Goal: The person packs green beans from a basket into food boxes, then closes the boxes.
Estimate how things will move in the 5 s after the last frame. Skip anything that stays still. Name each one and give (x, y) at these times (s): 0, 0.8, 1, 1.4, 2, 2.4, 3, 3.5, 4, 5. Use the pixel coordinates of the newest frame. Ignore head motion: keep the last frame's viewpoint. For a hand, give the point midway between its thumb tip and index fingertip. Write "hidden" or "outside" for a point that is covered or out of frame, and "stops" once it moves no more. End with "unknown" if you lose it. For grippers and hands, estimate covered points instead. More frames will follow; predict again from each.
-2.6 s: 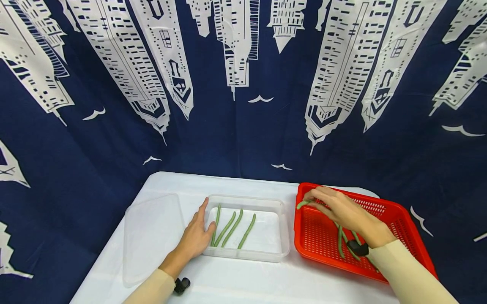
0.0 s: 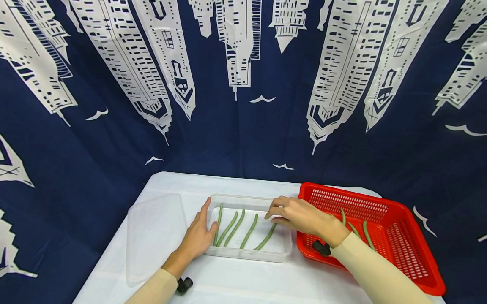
green bean: (356, 232) (356, 232) (356, 232) (356, 232) (356, 232) (356, 232) (365, 237) (358, 226) (338, 216) (298, 215)
right hand: (275, 221) (314, 210) (327, 210) (344, 217) (356, 227) unknown

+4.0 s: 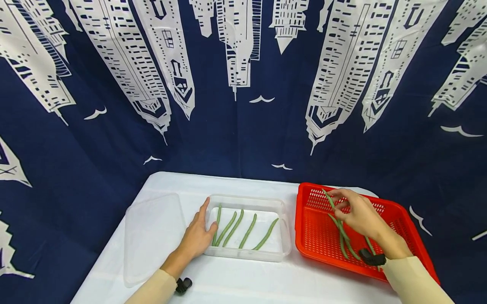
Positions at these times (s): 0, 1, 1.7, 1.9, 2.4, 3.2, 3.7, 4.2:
green bean: (338, 215) (299, 214) (280, 213) (275, 214) (267, 219) (261, 232) stops
right hand: (336, 203) (300, 206) (283, 208) (277, 209) (270, 211) (272, 218) (288, 210) (320, 206)

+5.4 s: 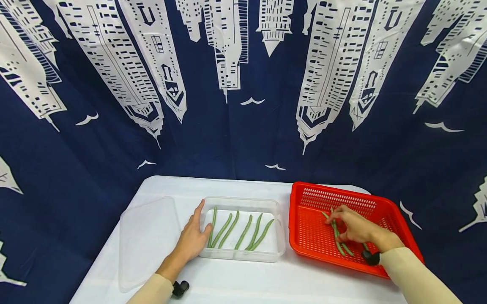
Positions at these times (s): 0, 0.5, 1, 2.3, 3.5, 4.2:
green bean: (336, 231) (337, 232) (337, 234) (308, 215) (262, 212) (237, 224)
right hand: (337, 234) (340, 238) (344, 236) (318, 214) (272, 210) (247, 219)

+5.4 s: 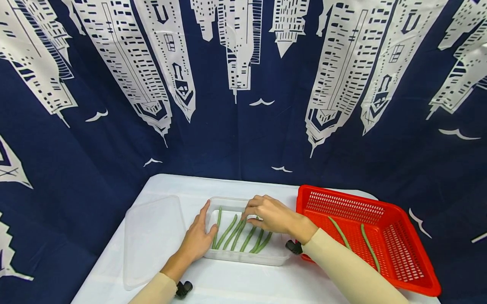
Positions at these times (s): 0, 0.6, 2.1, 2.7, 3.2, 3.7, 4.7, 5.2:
green bean: (343, 236) (343, 236) (343, 236) (346, 239) (345, 233) (339, 225) (311, 220) (295, 221)
right hand: (251, 221) (273, 214) (341, 224) (341, 228) (342, 222) (336, 215) (313, 210) (297, 211)

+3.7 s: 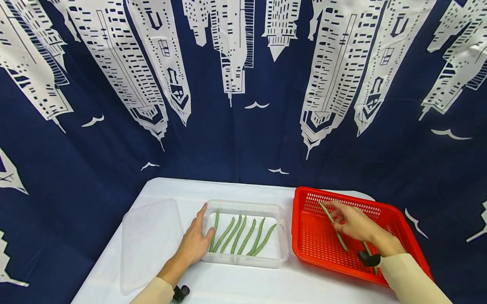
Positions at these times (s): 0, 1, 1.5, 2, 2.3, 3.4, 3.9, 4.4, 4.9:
green bean: (334, 225) (307, 221) (291, 222) (282, 225) (282, 226) (278, 239) stops
right hand: (332, 216) (308, 212) (293, 213) (284, 216) (283, 217) (290, 214) (303, 213) (327, 215) (351, 223)

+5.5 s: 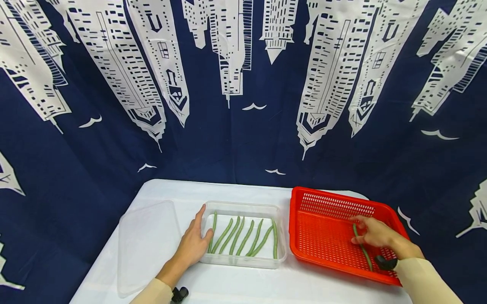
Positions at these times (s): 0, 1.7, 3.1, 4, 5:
green bean: (363, 247) (360, 247) (343, 237) (333, 233) (313, 229)
right hand: (355, 230) (358, 236) (344, 226) (332, 223) (312, 220)

